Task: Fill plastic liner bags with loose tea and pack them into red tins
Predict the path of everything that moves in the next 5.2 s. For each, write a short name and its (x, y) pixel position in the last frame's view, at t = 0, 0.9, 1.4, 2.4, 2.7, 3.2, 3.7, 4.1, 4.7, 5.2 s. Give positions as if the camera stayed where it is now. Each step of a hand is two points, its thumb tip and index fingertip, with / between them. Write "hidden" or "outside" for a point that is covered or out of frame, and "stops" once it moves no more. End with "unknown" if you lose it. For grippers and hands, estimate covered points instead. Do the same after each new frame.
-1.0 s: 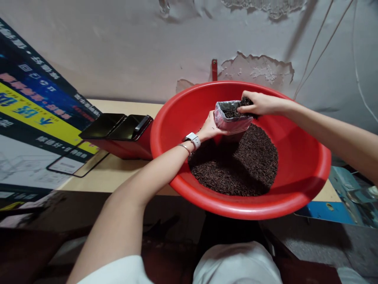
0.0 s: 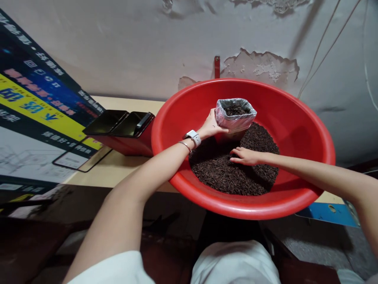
right hand: (230, 161)/(230, 156) (226, 178)/(227, 170) (226, 168)/(228, 166) (233, 110)/(234, 116) (237, 166)/(239, 156) (249, 193)/(232, 163) unknown

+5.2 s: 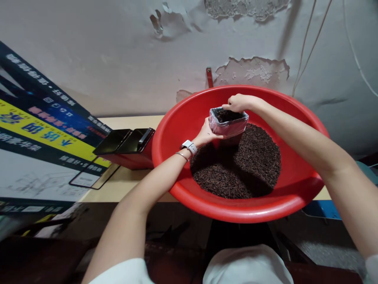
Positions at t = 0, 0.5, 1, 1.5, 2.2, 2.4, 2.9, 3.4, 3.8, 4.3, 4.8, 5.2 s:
plastic liner bag with tea: (228, 121) (228, 119) (229, 119) (227, 119) (229, 119) (229, 118) (229, 118) (229, 120) (230, 120) (230, 117) (227, 114) (224, 111)
left hand: (226, 137)/(214, 116) (226, 137)/(215, 116) (226, 137)/(215, 116) (226, 137)/(215, 116) (226, 138)/(216, 116) (227, 138)/(216, 117) (226, 138)/(216, 117) (227, 137)/(218, 115) (229, 139)/(219, 117) (229, 136)/(215, 117) (227, 131)/(212, 116) (225, 129)/(210, 115)
right hand: (218, 111)/(227, 110) (235, 93)/(238, 98) (238, 159)/(239, 156) (232, 113)/(229, 112) (225, 189)/(220, 173) (223, 185)/(224, 178) (219, 166)/(222, 164) (215, 103)/(222, 106) (248, 100)/(245, 101) (256, 129)/(252, 129) (254, 135)/(249, 132) (248, 144)/(250, 140)

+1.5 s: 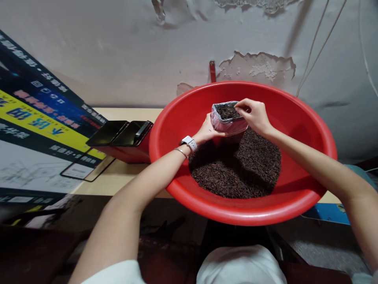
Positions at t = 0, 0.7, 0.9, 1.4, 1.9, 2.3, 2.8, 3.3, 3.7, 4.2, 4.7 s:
red tea tin: (229, 133) (231, 135) (230, 134) (230, 133) (230, 133) (229, 134) (232, 132) (229, 129) (228, 126) (254, 120) outside
plastic liner bag with tea: (229, 116) (231, 116) (231, 115) (231, 116) (231, 118) (232, 118) (232, 114) (229, 111) (226, 108) (252, 97) outside
left hand: (227, 135)/(216, 113) (227, 136)/(218, 112) (228, 136)/(218, 113) (227, 135)/(217, 113) (228, 135)/(219, 112) (230, 137)/(221, 114) (231, 134)/(217, 114) (229, 128)/(213, 113) (227, 127)/(211, 111) unknown
right hand: (235, 110)/(232, 109) (223, 187)/(219, 171) (222, 184)/(223, 176) (218, 164)/(221, 162) (218, 99)/(225, 102) (252, 97)/(249, 99) (258, 128)/(254, 129) (255, 134)/(250, 131) (249, 143)/(251, 139) (261, 135)/(264, 104) outside

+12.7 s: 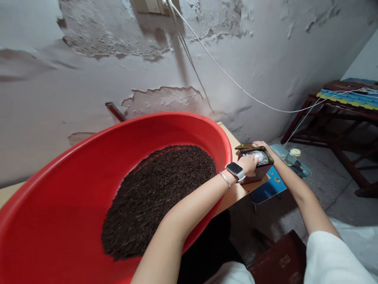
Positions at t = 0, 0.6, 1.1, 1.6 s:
black tin lid: (248, 147) (258, 153) stops
left hand: (254, 174)/(257, 159) (245, 131)/(247, 133) (255, 168)/(254, 153) (254, 162)/(255, 153)
right hand: (253, 147)/(253, 146) (266, 142)/(266, 146) (265, 145)/(266, 143) (261, 139)/(260, 144)

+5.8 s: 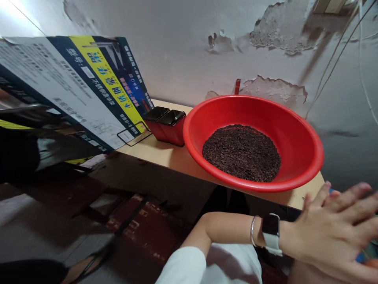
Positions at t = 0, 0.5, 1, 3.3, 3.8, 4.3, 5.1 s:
red tea tin: (173, 129) (173, 129) (173, 129) hidden hidden (321, 250) (319, 194)
black tin lid: (178, 118) (178, 118) (178, 118) hidden hidden (323, 259) outside
left hand: outside (335, 264)/(334, 264) outside/(345, 268) unknown

